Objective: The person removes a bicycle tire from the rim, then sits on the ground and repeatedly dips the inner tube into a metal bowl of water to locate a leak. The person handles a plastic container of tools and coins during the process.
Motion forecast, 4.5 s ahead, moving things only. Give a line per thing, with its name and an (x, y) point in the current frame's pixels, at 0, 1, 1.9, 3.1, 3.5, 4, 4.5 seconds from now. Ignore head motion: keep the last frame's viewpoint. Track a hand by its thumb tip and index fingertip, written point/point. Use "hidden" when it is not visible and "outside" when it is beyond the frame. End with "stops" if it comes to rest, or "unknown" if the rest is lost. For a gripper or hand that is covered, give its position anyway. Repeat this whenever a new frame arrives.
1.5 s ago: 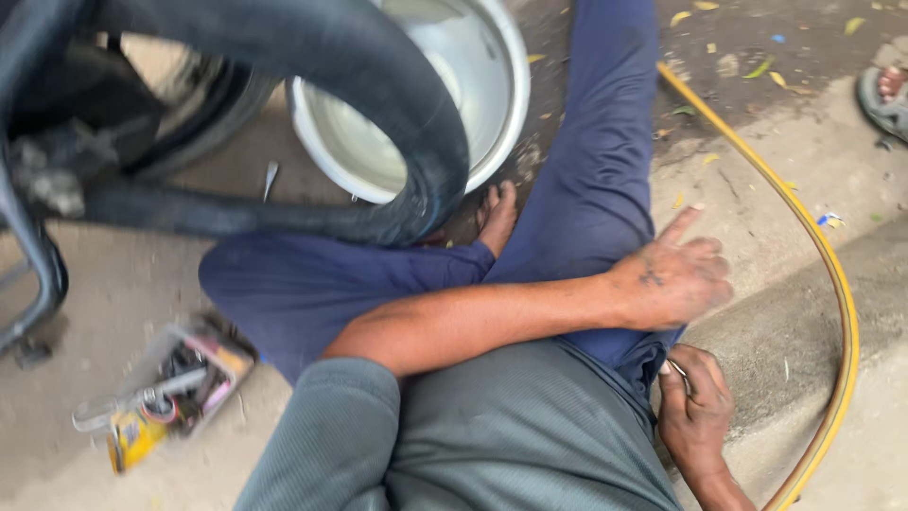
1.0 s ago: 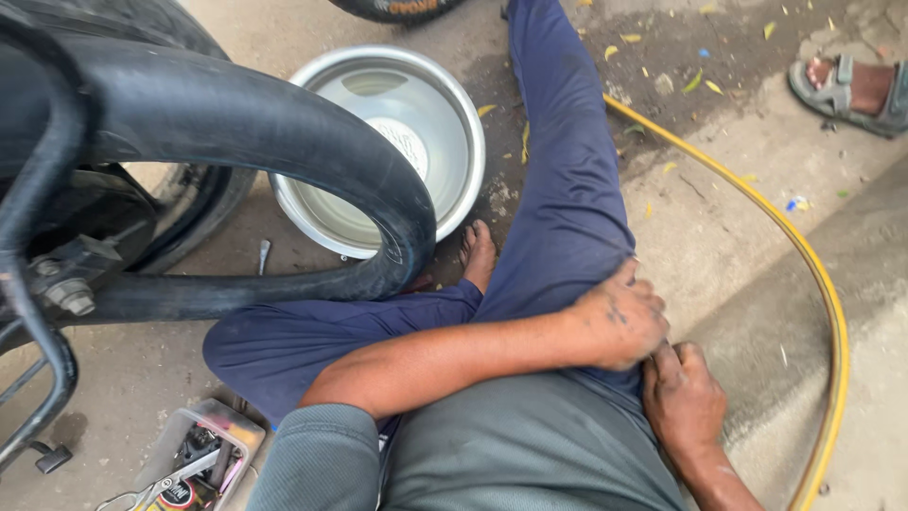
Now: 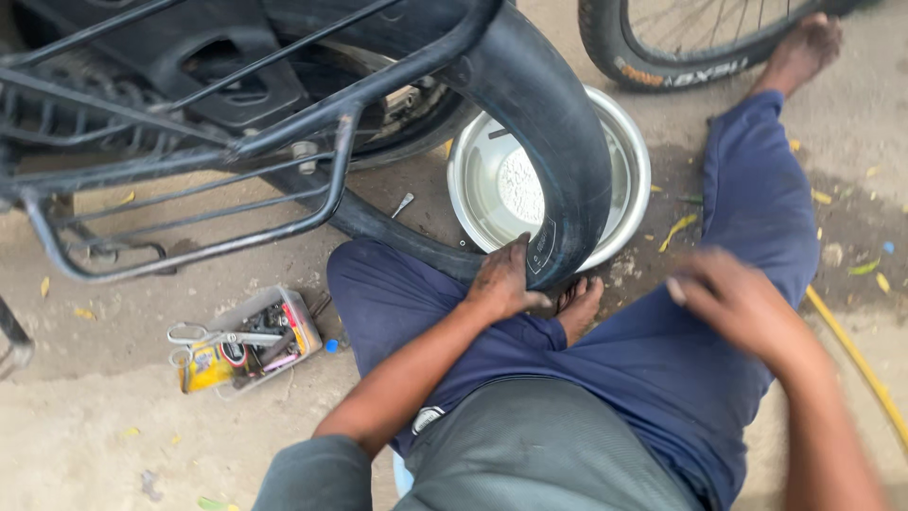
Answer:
black rubber inner tube: (570, 199) (656, 156) (637, 167) (510, 189) (504, 183) stops
round metal bowl: (539, 182) (522, 183) (508, 201) (512, 208) stops
left hand: (548, 306)/(521, 232) (650, 203)/(628, 139) (640, 226)/(605, 170) (452, 232)/(484, 207) stops
right hand: (686, 297)/(688, 280) (573, 235)/(579, 239) (574, 281)/(578, 260) (546, 174)/(524, 150) stops

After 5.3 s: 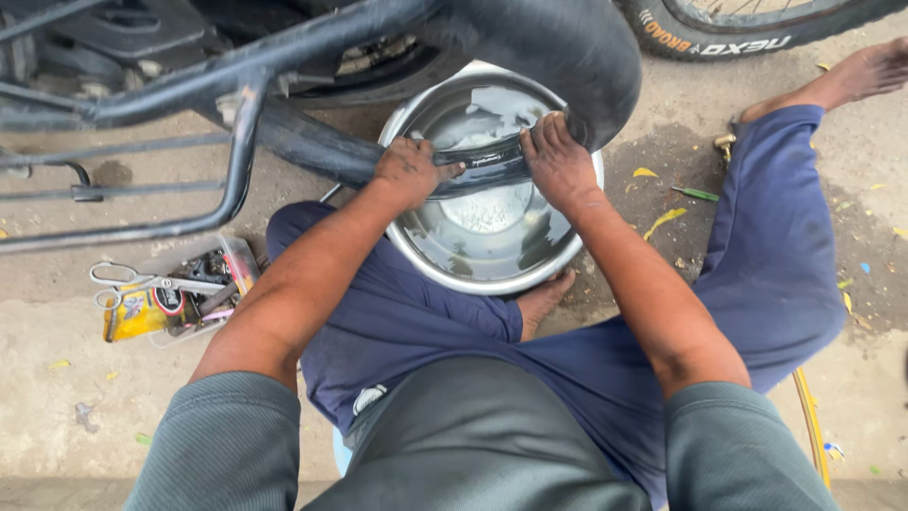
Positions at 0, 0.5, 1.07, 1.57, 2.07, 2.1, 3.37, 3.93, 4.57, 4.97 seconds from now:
black rubber inner tube: (490, 163) (502, 198) (549, 205) (534, 197) (496, 182) (495, 181) (484, 183) (485, 183) (502, 197) (550, 208)
left hand: (434, 178)/(461, 169) (438, 214)/(470, 165) (454, 229)/(500, 170) (439, 270)/(492, 209) (433, 264)/(475, 213) (434, 263)/(474, 213) (433, 260)/(469, 212) (433, 257)/(470, 211) (440, 259)/(479, 208) (447, 246)/(490, 188)
right hand: (534, 151)/(520, 118) (552, 216)/(539, 190) (576, 125)/(696, 15) unknown

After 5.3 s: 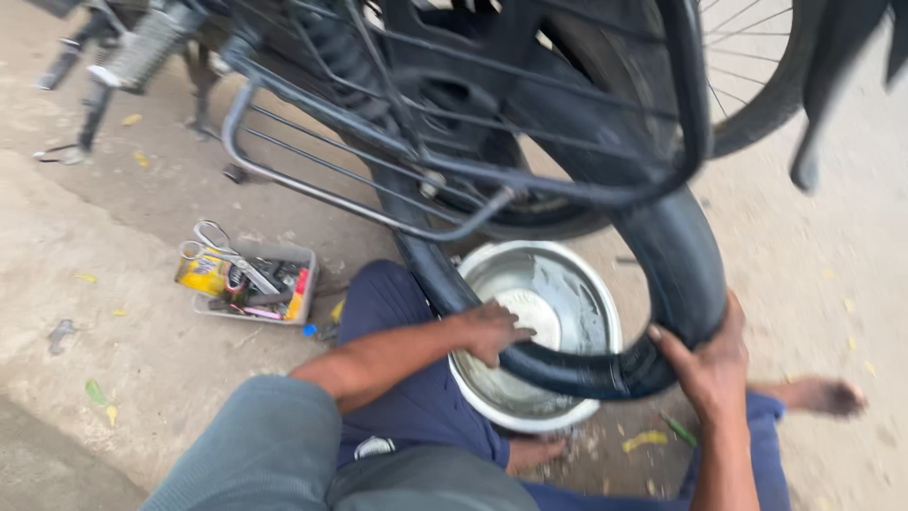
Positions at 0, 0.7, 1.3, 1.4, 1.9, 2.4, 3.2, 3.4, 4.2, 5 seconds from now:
black rubber inner tube: (603, 376) (620, 412) (553, 424) (541, 424) (517, 417) (525, 423) (517, 409) (513, 440) (484, 393) (521, 360)
left hand: (492, 366)/(534, 328) (427, 205)/(416, 207) (413, 177)/(391, 150) (417, 175)/(393, 143) (442, 181)/(435, 151) (422, 186)/(400, 155) (436, 195)/(431, 179) (420, 203)/(414, 185) (427, 184)/(415, 167) (453, 244)/(423, 230)
right hand: (654, 332)/(732, 289) (734, 341)/(753, 322) (639, 305)/(705, 233) (599, 289)/(656, 224) (580, 213)/(637, 144) (589, 279)/(658, 236) (575, 214)/(626, 173) (583, 274)/(670, 227) (578, 241)/(608, 226) (613, 377)/(623, 342)

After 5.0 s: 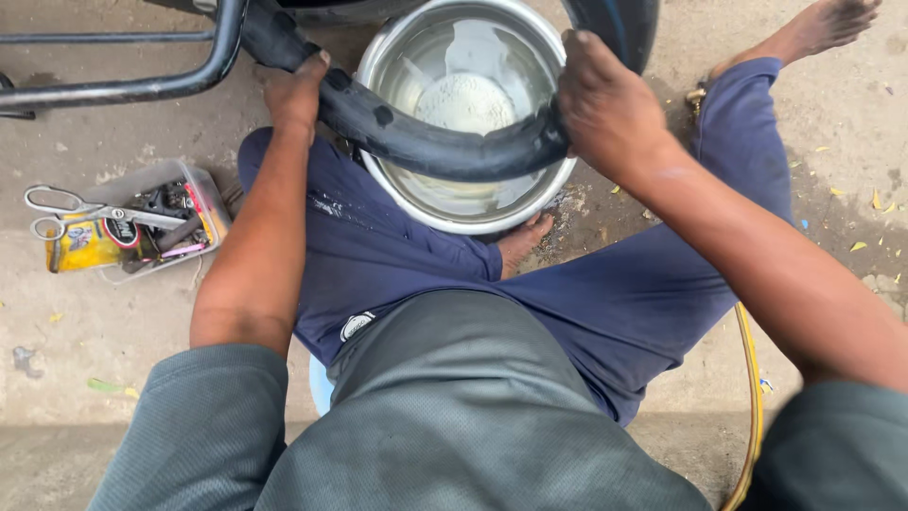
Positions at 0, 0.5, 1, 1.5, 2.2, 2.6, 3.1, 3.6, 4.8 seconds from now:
black rubber inner tube: (468, 156) (474, 116) (473, 106) (462, 106) (463, 94) (463, 99) (462, 95) (461, 94) (470, 152)
left hand: (326, 54)/(285, 54) (400, 157)/(428, 103) (415, 134)/(447, 129) (431, 133)/(424, 111) (432, 128)/(424, 116) (412, 139)/(433, 120) (412, 139)/(433, 120) (407, 140)/(434, 119) (290, 3)/(254, 7)
right hand: (570, 126)/(570, 77) (548, 72)/(545, 46) (523, 71)/(521, 48) (509, 82)/(509, 64) (510, 72)/(504, 52) (512, 73)/(507, 56) (511, 74)/(509, 60) (513, 74)/(510, 61) (544, 156)/(544, 136)

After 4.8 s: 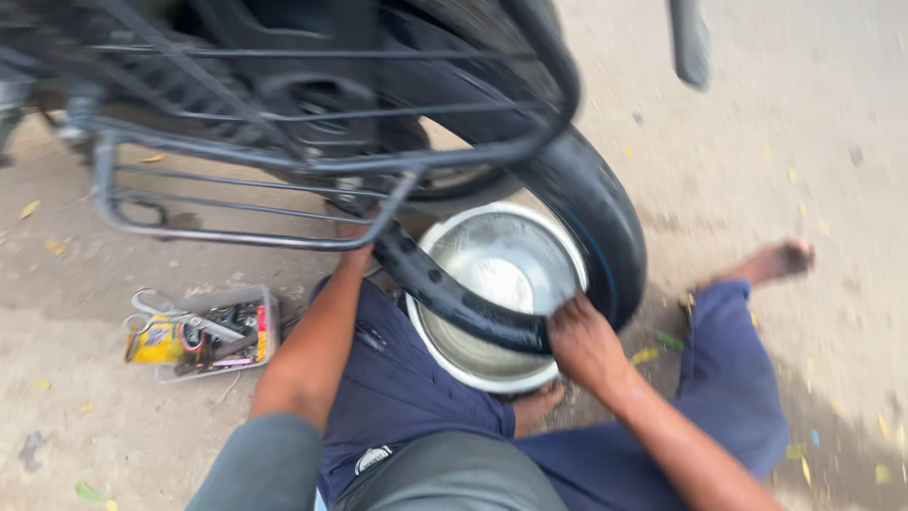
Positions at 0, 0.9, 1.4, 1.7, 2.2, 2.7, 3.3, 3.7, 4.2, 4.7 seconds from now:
black rubber inner tube: (497, 324) (513, 352) (526, 337) (544, 335) (524, 345) (521, 323) (506, 302) (502, 292) (491, 289) (491, 283)
left hand: (381, 202)/(354, 200) (369, 169)/(357, 155) (410, 219)/(390, 195) (370, 193)/(338, 168) (361, 151)/(334, 133) (383, 230)/(358, 220) (458, 320)/(461, 291) (443, 317)/(478, 302) (457, 307)/(461, 301) (456, 306)/(453, 297)
right hand: (560, 336)/(560, 320) (528, 230)/(559, 171) (529, 168)/(556, 83) (550, 221)/(605, 134) (534, 203)/(569, 162) (528, 174)/(573, 125) (564, 272)/(564, 254) (541, 265)/(539, 251) (525, 260)/(525, 249) (523, 253)/(521, 243)

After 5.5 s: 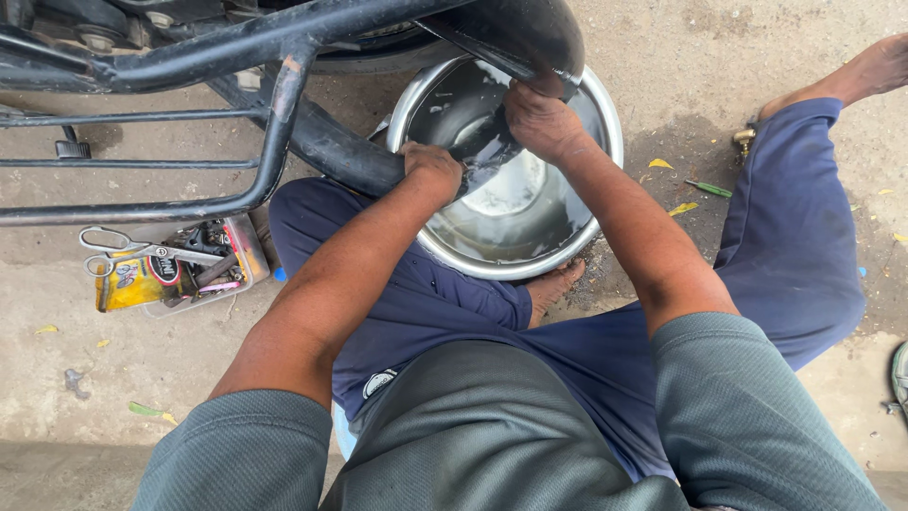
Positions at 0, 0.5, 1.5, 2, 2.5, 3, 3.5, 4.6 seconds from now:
black rubber inner tube: (485, 150) (484, 149) (483, 148) (483, 150) (489, 156) (484, 211) (523, 213) (481, 185)
left hand: (439, 188)/(449, 167) (436, 188)/(446, 166) (433, 191)/(450, 168) (434, 190)/(451, 168) (438, 198)/(471, 161) (249, 36)/(208, 25) outside (418, 138)/(378, 104)
right hand: (523, 107)/(518, 95) (522, 107)/(521, 96) (519, 107)/(518, 94) (515, 112)/(515, 96) (538, 124)/(537, 103) (574, 224)/(587, 177) (532, 87)/(570, 18) (565, 198)/(587, 139)

